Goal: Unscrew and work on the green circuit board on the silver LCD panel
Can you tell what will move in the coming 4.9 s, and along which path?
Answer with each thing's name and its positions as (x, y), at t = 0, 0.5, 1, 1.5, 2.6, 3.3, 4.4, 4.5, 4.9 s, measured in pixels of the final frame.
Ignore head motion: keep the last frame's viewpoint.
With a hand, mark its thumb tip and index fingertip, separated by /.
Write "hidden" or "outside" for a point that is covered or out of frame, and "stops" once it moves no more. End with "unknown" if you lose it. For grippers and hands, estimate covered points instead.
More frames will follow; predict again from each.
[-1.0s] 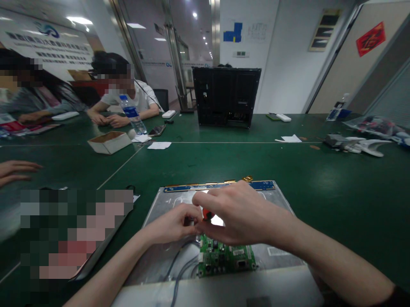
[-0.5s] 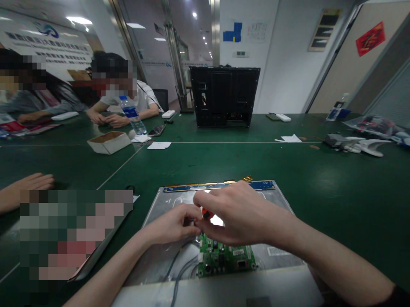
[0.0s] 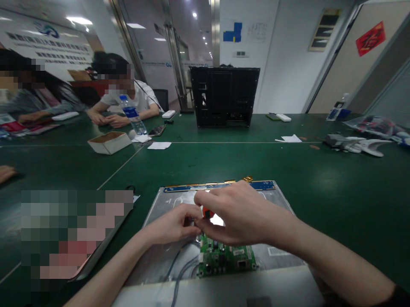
right hand: (200, 225)/(204, 213) (200, 223)/(203, 213) (204, 220)/(205, 210) (203, 222)/(204, 211) (199, 226)/(206, 213) (204, 217)/(205, 210) (201, 222)/(203, 212) stops

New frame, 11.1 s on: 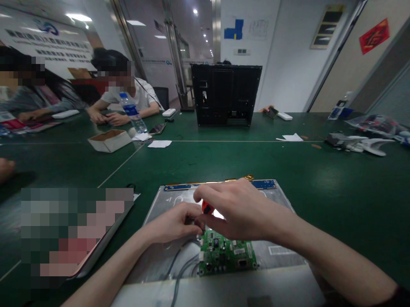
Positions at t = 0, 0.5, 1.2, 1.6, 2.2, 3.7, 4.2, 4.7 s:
red and black screwdriver: (208, 208) (207, 210) (208, 207) (207, 210) (207, 212) (217, 195) (221, 191) (219, 194)
left hand: (202, 232)/(200, 233) (200, 231)/(200, 234) (203, 231)/(202, 233) (200, 230)/(201, 232) (200, 232)/(200, 233) (202, 211)/(204, 216) (201, 223)/(199, 227) (198, 277)/(199, 273)
right hand: (201, 216)/(200, 207) (203, 218)/(201, 210) (202, 214)/(201, 205) (201, 216)/(201, 208) (205, 221)/(199, 212) (208, 202)/(208, 188) (212, 197)/(212, 183) (209, 202)/(210, 187)

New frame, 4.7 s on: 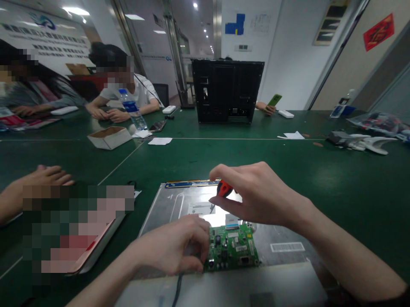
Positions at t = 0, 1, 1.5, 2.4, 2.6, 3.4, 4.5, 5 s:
red and black screwdriver: (223, 191) (223, 194) (223, 210) (209, 247) (207, 249) (206, 254) (206, 254) (205, 257)
left hand: (201, 273)/(202, 270) (203, 274)/(204, 278) (195, 270)/(205, 275) (208, 266)/(204, 257) (208, 267)/(210, 259) (204, 266)/(198, 264) unknown
right hand: (213, 199)/(213, 184) (214, 204)/(212, 187) (214, 226)/(209, 209) (199, 265)/(199, 246) (198, 264)/(196, 247) (197, 279)/(196, 251) (206, 264)/(199, 255) (209, 263)/(199, 257)

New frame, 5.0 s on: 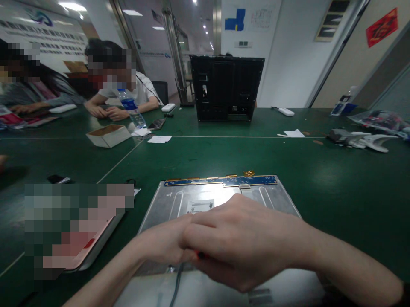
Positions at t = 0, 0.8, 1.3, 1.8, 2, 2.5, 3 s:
right hand: (204, 261)/(194, 255) (202, 264)/(200, 256) (209, 266)/(202, 258) (214, 269)/(202, 258) (204, 260)/(198, 252) (208, 262)/(198, 254) (211, 267)/(202, 255)

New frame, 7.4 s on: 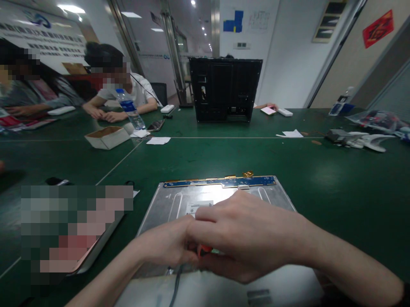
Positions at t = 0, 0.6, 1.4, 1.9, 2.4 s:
red and black screwdriver: (204, 249) (206, 245) (209, 243) stops
right hand: (203, 263)/(197, 247) (199, 258)/(197, 242) (204, 255)/(202, 240) (204, 253)/(203, 241) (212, 258)/(204, 244)

